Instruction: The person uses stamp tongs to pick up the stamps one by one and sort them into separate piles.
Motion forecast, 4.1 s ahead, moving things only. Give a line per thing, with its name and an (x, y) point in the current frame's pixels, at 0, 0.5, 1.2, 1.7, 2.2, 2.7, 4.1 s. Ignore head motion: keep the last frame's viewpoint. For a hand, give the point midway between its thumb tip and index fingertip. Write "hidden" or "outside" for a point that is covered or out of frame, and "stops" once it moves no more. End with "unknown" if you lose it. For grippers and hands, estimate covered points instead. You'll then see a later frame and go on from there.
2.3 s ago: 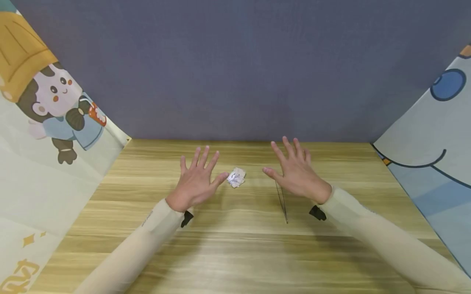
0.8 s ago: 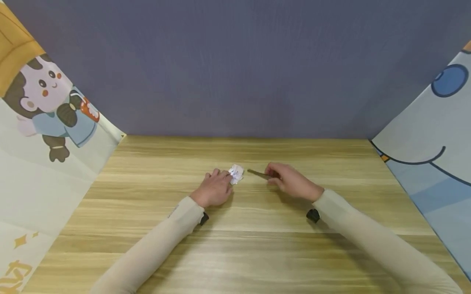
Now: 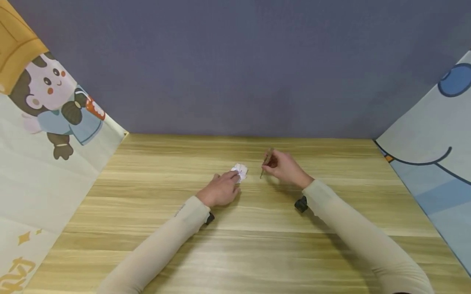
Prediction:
metal stamp tongs: (266, 163) (263, 137) (270, 114) (284, 107) (301, 118) (301, 135) (273, 156)
white stamp with purple design: (240, 171) (240, 171) (257, 132) (270, 125) (288, 136) (287, 152) (282, 172)
left hand: (243, 183) (251, 169) (256, 152) (255, 150) (255, 159) (249, 170) (246, 184)
right hand: (265, 165) (260, 142) (265, 122) (279, 115) (299, 124) (299, 141) (271, 161)

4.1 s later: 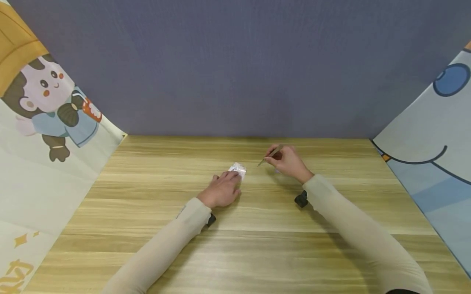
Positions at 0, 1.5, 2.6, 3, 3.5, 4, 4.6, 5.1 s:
metal stamp tongs: (270, 155) (280, 152) (294, 156) (294, 156) (295, 155) (285, 148) (262, 155) (253, 156)
white stamp with purple design: (238, 170) (264, 165) (279, 169) (280, 169) (280, 170) (279, 165) stops
left hand: (243, 183) (246, 183) (281, 185) (280, 185) (278, 185) (260, 173) (239, 179) (239, 183)
right hand: (268, 160) (280, 155) (292, 160) (292, 160) (292, 159) (282, 152) (259, 160) (251, 159)

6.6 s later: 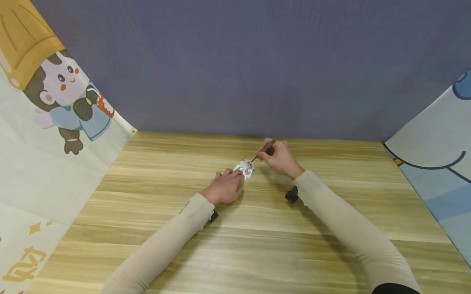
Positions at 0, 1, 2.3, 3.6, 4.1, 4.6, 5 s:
metal stamp tongs: (263, 151) (242, 143) (221, 148) (249, 139) (260, 146) (260, 149) (261, 150)
white stamp with orange design: (248, 167) (229, 156) (212, 162) stops
left hand: (246, 182) (226, 172) (217, 173) (226, 170) (245, 172) (248, 174) (247, 176)
right hand: (261, 154) (240, 145) (219, 150) (246, 143) (260, 149) (259, 152) (259, 153)

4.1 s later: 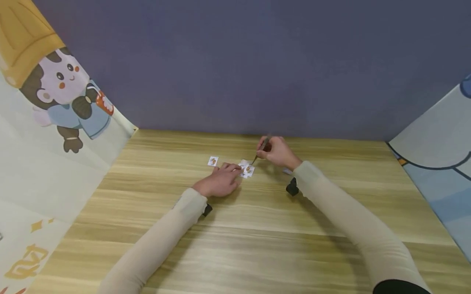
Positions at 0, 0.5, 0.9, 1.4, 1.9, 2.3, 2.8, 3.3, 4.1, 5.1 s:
metal stamp tongs: (261, 150) (261, 153) (261, 154) (262, 157) (261, 159) (259, 160) (254, 157) (255, 158) (262, 148) (272, 133)
white stamp with orange design: (249, 170) (249, 170) (249, 170) (248, 175) (248, 175) (248, 175) (246, 172) (247, 173) (250, 162) (258, 156)
left hand: (244, 176) (247, 179) (246, 180) stops
right hand: (260, 153) (259, 156) (259, 157) (259, 162) (259, 163) (258, 163) (252, 160) (254, 160) (261, 149) (270, 135)

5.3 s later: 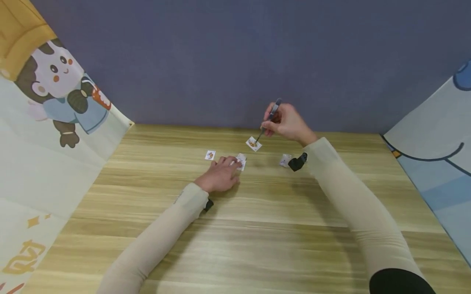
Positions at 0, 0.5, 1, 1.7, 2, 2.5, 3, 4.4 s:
metal stamp tongs: (268, 121) (248, 114) (249, 134) (253, 142) (250, 140) (227, 145) (224, 147) (257, 153)
white stamp with orange design: (253, 144) (237, 155) (237, 155) (238, 157) (232, 152) (211, 157) stops
left hand: (242, 170) (219, 155) (230, 163) (238, 170) (229, 165) (211, 165) (213, 166) (240, 178)
right hand: (266, 123) (245, 117) (248, 135) (252, 142) (248, 140) (226, 144) (223, 147) (255, 155)

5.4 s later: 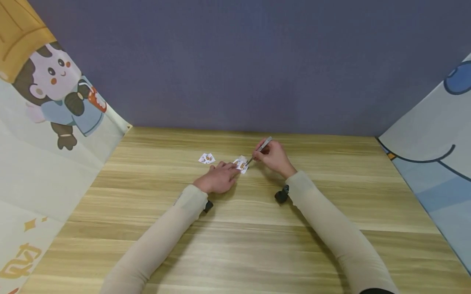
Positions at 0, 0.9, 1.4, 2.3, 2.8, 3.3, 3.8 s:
metal stamp tongs: (258, 151) (257, 142) (246, 141) (226, 142) (223, 146) (234, 140) (251, 143)
white stamp with orange design: (243, 165) (238, 151) (229, 149) (210, 154) stops
left hand: (241, 176) (232, 169) (221, 162) (209, 161) (213, 164) (217, 162) (237, 169)
right hand: (257, 153) (255, 144) (243, 141) (224, 142) (222, 146) (232, 142) (250, 145)

